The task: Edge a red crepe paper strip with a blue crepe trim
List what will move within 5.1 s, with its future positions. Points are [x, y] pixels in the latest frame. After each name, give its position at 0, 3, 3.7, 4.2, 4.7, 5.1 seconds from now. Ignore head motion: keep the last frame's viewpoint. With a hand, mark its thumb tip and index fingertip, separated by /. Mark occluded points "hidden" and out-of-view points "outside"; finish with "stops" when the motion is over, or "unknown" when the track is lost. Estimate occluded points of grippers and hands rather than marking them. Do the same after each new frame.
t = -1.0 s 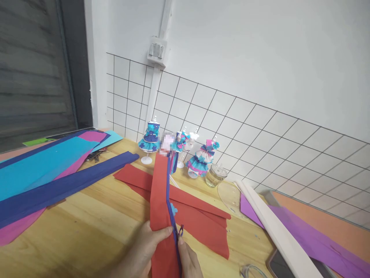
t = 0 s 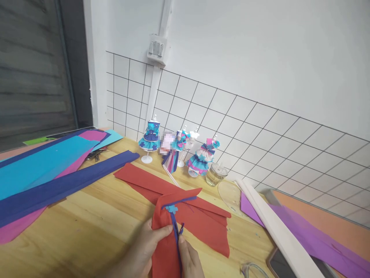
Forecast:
red crepe strip with blue edging: [164, 223] [152, 227] [155, 225] [157, 230] [160, 232] [163, 226]
small black and yellow snips: [179, 236] [238, 240] [175, 239] stops
left hand: [176, 225]/[175, 216] [153, 193]/[152, 188] [164, 209]/[167, 199] [169, 217]/[171, 204] [172, 219]/[172, 205] [176, 225]/[175, 209]
right hand: [180, 231]/[167, 235] [239, 238]/[234, 249] [179, 236]/[169, 246] [177, 238]/[166, 251] unknown

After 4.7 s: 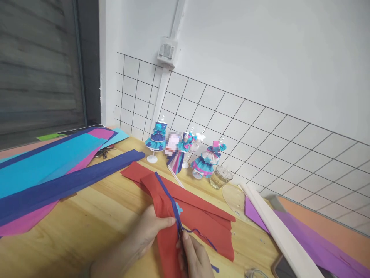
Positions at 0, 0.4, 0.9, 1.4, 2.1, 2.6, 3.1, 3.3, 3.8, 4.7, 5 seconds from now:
left hand: [180, 219]/[179, 206] [183, 226]/[182, 210] [183, 225]/[183, 223] [183, 227]/[184, 227] [185, 228]/[185, 222] [185, 226]/[185, 213] [185, 226]/[185, 212] [185, 228]/[186, 212] [186, 229]/[184, 210] [185, 228]/[184, 211] [177, 212]/[179, 208]

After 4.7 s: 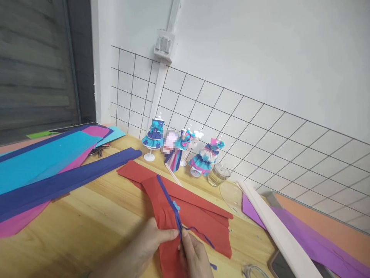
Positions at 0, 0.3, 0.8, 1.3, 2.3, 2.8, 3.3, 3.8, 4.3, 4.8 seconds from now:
red crepe strip with blue edging: [168, 225] [165, 230] [166, 235] [168, 240] [169, 244] [169, 243] [166, 238] stops
left hand: [182, 228]/[181, 209] [174, 211]/[176, 207] [178, 218]/[178, 207] [180, 223]/[179, 213] [180, 225]/[178, 217] [180, 225]/[179, 215] [176, 218]/[176, 210] stops
right hand: [183, 228]/[179, 250] [180, 230]/[178, 252] [180, 237]/[172, 248] [175, 249]/[175, 233] [169, 250]/[174, 233] [171, 250]/[175, 232] [172, 251]/[174, 236] [172, 249]/[173, 233] [173, 251]/[172, 233] [171, 248]/[173, 236]

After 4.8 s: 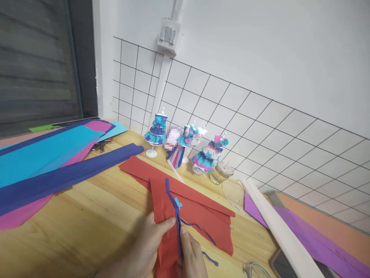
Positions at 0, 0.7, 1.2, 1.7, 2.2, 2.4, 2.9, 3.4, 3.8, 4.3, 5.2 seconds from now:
red crepe strip with blue edging: [168, 236] [166, 231] [162, 229] [167, 236] [170, 239] [170, 239] [170, 239] [170, 239] [170, 239] [170, 239] [162, 233]
small black and yellow snips: [180, 233] [180, 231] [177, 228] [181, 230] [183, 230] [183, 229] [183, 229] [182, 229] [182, 229] [182, 230] [179, 241]
left hand: [179, 217]/[177, 207] [170, 202]/[176, 208] [173, 207]/[174, 200] [180, 215]/[178, 204] [183, 219]/[180, 205] [183, 218]/[179, 204] [182, 216]/[179, 204] [181, 217]/[178, 206] [181, 218]/[179, 206] [181, 218]/[179, 206] [172, 203]/[175, 202]
right hand: [173, 244]/[175, 232] [182, 226]/[171, 245] [179, 231]/[169, 246] [171, 249]/[174, 230] [181, 240]/[178, 226] [185, 237]/[177, 225] [185, 234]/[176, 225] [184, 234]/[176, 227] [185, 231]/[175, 226] [186, 229]/[173, 227] [167, 239]/[165, 247]

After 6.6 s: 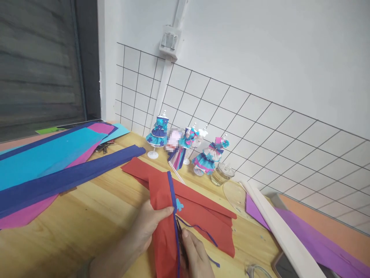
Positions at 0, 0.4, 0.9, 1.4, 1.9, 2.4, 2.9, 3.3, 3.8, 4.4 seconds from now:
red crepe strip with blue edging: [165, 228] [165, 228] [164, 228] [167, 231] [168, 233] [168, 235] stops
small black and yellow snips: [182, 236] [181, 235] [180, 236] [182, 232] [182, 231] stops
left hand: [177, 206]/[176, 197] [176, 204]/[174, 196] [175, 203]/[175, 196] [180, 209]/[178, 202] [181, 212]/[179, 202] [181, 213]/[178, 203] [183, 216]/[181, 205] stops
right hand: [178, 247]/[179, 232] [178, 247]/[178, 240] [175, 251]/[176, 234] [181, 243]/[178, 228] [186, 232]/[179, 228] [187, 235]/[180, 226] stops

